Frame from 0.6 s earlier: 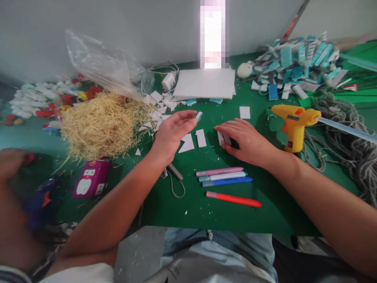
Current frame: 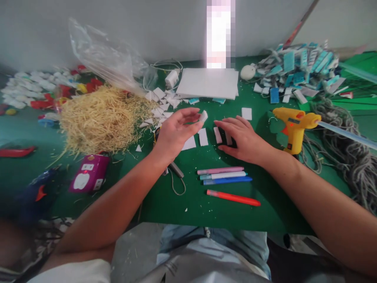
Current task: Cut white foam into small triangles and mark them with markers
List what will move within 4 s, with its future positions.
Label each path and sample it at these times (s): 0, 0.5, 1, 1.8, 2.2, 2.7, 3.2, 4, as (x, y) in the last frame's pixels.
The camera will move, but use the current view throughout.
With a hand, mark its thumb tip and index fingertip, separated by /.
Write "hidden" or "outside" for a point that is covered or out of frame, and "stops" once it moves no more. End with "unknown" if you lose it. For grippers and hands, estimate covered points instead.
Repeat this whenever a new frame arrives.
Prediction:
white foam rectangle with blue face: (203, 117) (205, 119) (201, 118) (201, 122) (201, 123) (198, 114) (213, 133) (212, 136)
long white foam rectangle: (203, 137) (203, 137) (203, 137) (203, 137) (203, 137) (203, 137) (203, 137) (197, 121)
narrow white foam strip: (218, 135) (220, 139) (220, 136) (220, 137) (220, 137) (220, 137) (224, 139) (226, 140)
narrow white foam strip with markings: (229, 138) (229, 139) (229, 139) (248, 113) (231, 133) (230, 137) (231, 140) (231, 140)
left hand: (204, 124)/(200, 113) (206, 126)/(201, 115) (202, 125)/(197, 115) (201, 130)/(198, 119) (200, 130)/(198, 120) (195, 116)/(199, 122) (208, 141)/(213, 127) (196, 120)/(194, 115)
right hand: (221, 145)/(212, 125) (220, 143)/(209, 128) (220, 143)/(216, 138) (257, 105)/(244, 106) (231, 138)/(223, 124) (225, 143)/(217, 128) (226, 141)/(216, 137) (227, 142)/(217, 138)

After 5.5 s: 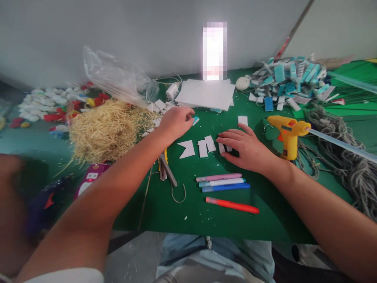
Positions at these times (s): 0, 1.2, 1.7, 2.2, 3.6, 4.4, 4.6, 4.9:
white foam rectangle with blue face: (210, 144) (210, 144) (210, 144) (210, 144) (214, 141) (214, 137) (215, 137) (216, 143)
short white foam rectangle with teal face: (216, 110) hidden (217, 110) (218, 108) (204, 147) (206, 149) (207, 145) (206, 146)
left hand: (190, 121)/(194, 115) (219, 118)/(218, 115) (213, 115)/(217, 108) (215, 112)/(217, 109) (202, 146)/(204, 141) (198, 154)/(203, 141) (198, 154)/(201, 140) (195, 157)/(199, 137)
right hand: (223, 149)/(214, 143) (222, 155)/(213, 146) (221, 154)/(212, 146) (222, 154)/(214, 144) (220, 154)/(211, 151) (217, 158)/(205, 155) (217, 154)/(207, 149) (218, 146)/(209, 136)

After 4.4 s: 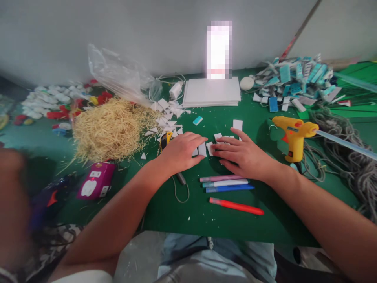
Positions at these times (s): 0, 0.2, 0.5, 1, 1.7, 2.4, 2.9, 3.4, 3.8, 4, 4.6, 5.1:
white foam rectangle with blue face: (219, 138) (219, 137) (220, 143) stops
left hand: (202, 154)/(207, 141) (202, 154)/(205, 140) (199, 156)/(203, 137) (199, 154)/(204, 136) (194, 154)/(201, 136) (189, 153)/(196, 136) (194, 154)/(201, 132) (197, 151)/(205, 136) (206, 151)/(213, 133) (206, 149)/(213, 133) (205, 144)/(208, 131) (173, 188)/(186, 180)
right hand: (221, 158)/(210, 155) (222, 155)/(211, 149) (223, 146)/(213, 136) (230, 150)/(219, 136) (230, 149)/(218, 137) (235, 152)/(236, 134) (239, 149)/(230, 134) (232, 149)/(221, 136) (225, 151)/(215, 131) (225, 149)/(215, 132) (225, 149)/(216, 130) (233, 141)/(224, 126)

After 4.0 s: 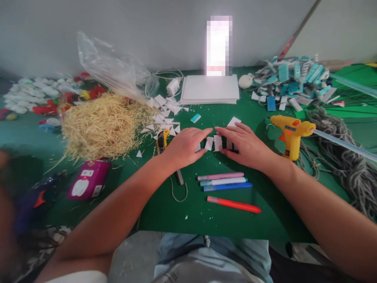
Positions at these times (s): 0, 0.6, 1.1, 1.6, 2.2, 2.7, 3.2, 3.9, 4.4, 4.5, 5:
short grey string: (180, 200) (180, 200) (180, 200) (183, 198) (189, 195) (196, 187) (204, 174) (211, 157) (219, 159) (220, 158) (222, 136)
left hand: (204, 147)/(211, 131) (203, 142)/(206, 129) (170, 188)/(184, 179) (169, 193)/(170, 203) (196, 170)/(197, 173) (180, 203)/(185, 207) (212, 166)/(210, 161) (213, 158)/(209, 158) (219, 164)/(215, 165) (221, 164)/(216, 165) (194, 138)/(192, 138)
right hand: (223, 148)/(214, 130) (223, 147)/(215, 128) (232, 140)/(223, 124) (233, 141)/(221, 127) (223, 177)/(210, 161) (226, 164)/(213, 153) (222, 166)/(216, 156) (234, 138)/(237, 145) (226, 153)/(223, 154) (227, 152)/(225, 156) (254, 139)/(251, 139)

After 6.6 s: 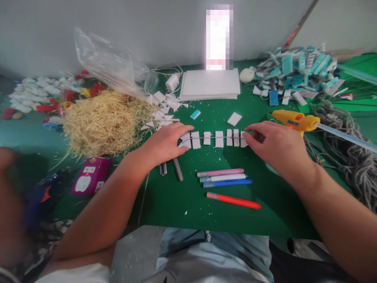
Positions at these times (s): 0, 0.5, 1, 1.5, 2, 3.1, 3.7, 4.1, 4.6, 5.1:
yellow hot glue gun: (297, 122) (297, 122) (297, 122) (297, 122) (297, 122) (314, 131) (305, 135) (305, 134) stops
left hand: (184, 147)/(192, 128) (189, 149)/(194, 127) (205, 145)/(212, 127) (206, 141)/(210, 125) (227, 136)/(233, 128) (262, 153)/(275, 146) (264, 157)/(273, 147) (241, 107)/(248, 93) (214, 53)/(210, 57) unknown
right hand: (246, 134)/(244, 133) (247, 129)/(242, 134) (239, 133)/(233, 131) (255, 170)/(248, 163) (309, 151)/(318, 162) (282, 141)/(286, 138) (279, 142)/(275, 142) (276, 141)/(276, 142) (278, 141)/(277, 143) (279, 141)/(274, 142)

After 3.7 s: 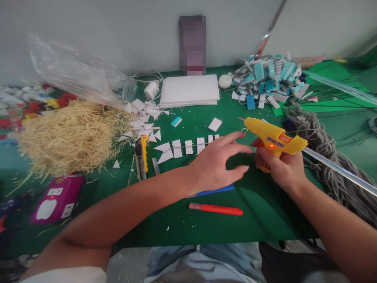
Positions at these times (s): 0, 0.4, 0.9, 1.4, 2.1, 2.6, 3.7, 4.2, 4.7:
yellow hot glue gun: (274, 141) (273, 141) (273, 136) (273, 138) (273, 143) (269, 149) (261, 152) (260, 154) (262, 151)
left hand: (242, 163)/(250, 153) (218, 114)/(224, 100) (189, 61)/(190, 64) unknown
right hand: (255, 148)/(253, 147) (251, 147)/(253, 147) (254, 147)/(254, 148) (255, 147)/(252, 146) (253, 149)/(254, 150) (253, 157)/(254, 158) (250, 161)/(257, 169) (249, 162)/(261, 176) (254, 157)/(265, 173)

